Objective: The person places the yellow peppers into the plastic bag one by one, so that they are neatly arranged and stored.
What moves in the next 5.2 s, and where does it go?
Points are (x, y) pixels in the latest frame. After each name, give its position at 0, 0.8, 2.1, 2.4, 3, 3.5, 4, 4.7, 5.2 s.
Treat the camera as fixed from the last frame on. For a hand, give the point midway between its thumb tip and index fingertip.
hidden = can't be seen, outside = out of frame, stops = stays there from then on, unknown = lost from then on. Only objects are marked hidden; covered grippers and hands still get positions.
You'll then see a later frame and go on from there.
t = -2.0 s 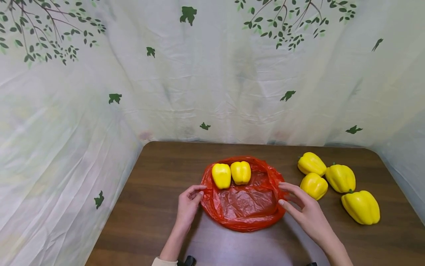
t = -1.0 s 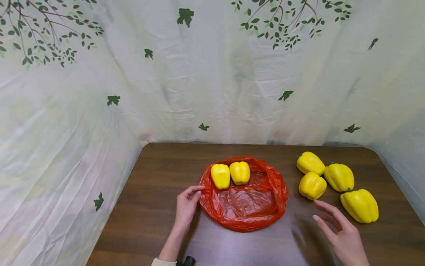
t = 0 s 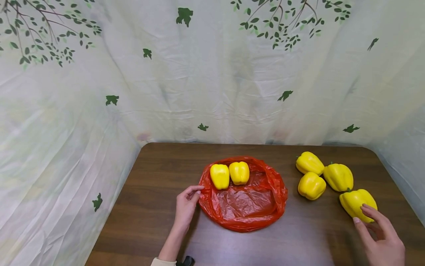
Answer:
yellow bell pepper: (359, 205) (359, 205) (357, 206) (357, 206) (354, 210) (352, 213) (345, 214) (337, 206) (332, 200)
right hand: (353, 211) (368, 201) (357, 195) (356, 196) (353, 198) (351, 202) (344, 205) (335, 200) (330, 194)

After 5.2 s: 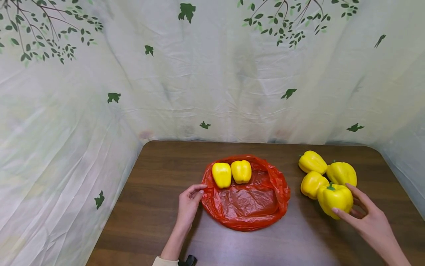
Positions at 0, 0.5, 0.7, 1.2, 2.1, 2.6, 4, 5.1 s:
yellow bell pepper: (335, 200) (329, 195) (326, 193) (320, 189) (311, 182) (296, 177) (255, 181) (263, 173)
right hand: (334, 194) (327, 189) (324, 186) (317, 183) (307, 174) (293, 169) (251, 174) (257, 166)

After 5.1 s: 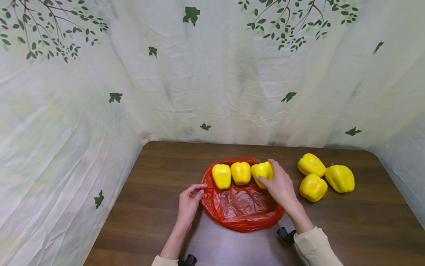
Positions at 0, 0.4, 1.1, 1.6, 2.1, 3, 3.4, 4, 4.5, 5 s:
right hand: (257, 168) (256, 170) (256, 171) (258, 172) (265, 174) (304, 185) (315, 181) (311, 186) (310, 188) (306, 186)

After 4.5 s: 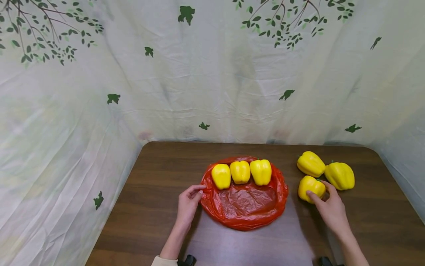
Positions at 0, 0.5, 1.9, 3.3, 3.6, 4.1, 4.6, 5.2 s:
yellow bell pepper: (311, 189) (308, 188) (264, 190) (231, 203) (229, 202) (225, 201) stops
right hand: (309, 186) (306, 184) (260, 188) (224, 199) (223, 197) stops

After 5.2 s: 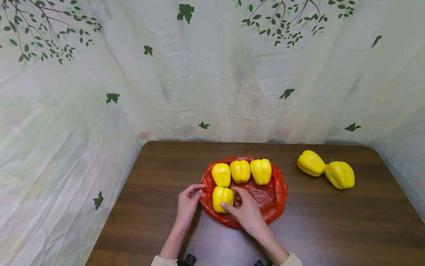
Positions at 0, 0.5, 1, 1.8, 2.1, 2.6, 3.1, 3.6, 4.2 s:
right hand: (221, 195) (236, 192) (267, 183) (303, 161) (301, 157) (301, 153) (299, 155) (300, 159) (299, 162)

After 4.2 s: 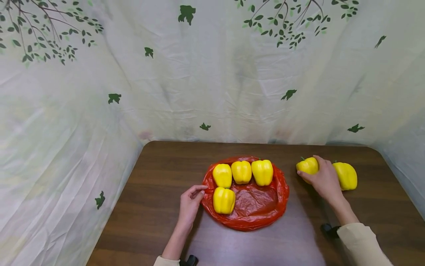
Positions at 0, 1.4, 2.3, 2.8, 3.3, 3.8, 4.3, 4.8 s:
yellow bell pepper: (307, 168) (305, 176) (303, 174) (302, 172) (294, 175) (289, 176) (281, 177) (270, 182)
right hand: (300, 163) (303, 171) (303, 172) (302, 171) (293, 173) (287, 174) (279, 175) (269, 177)

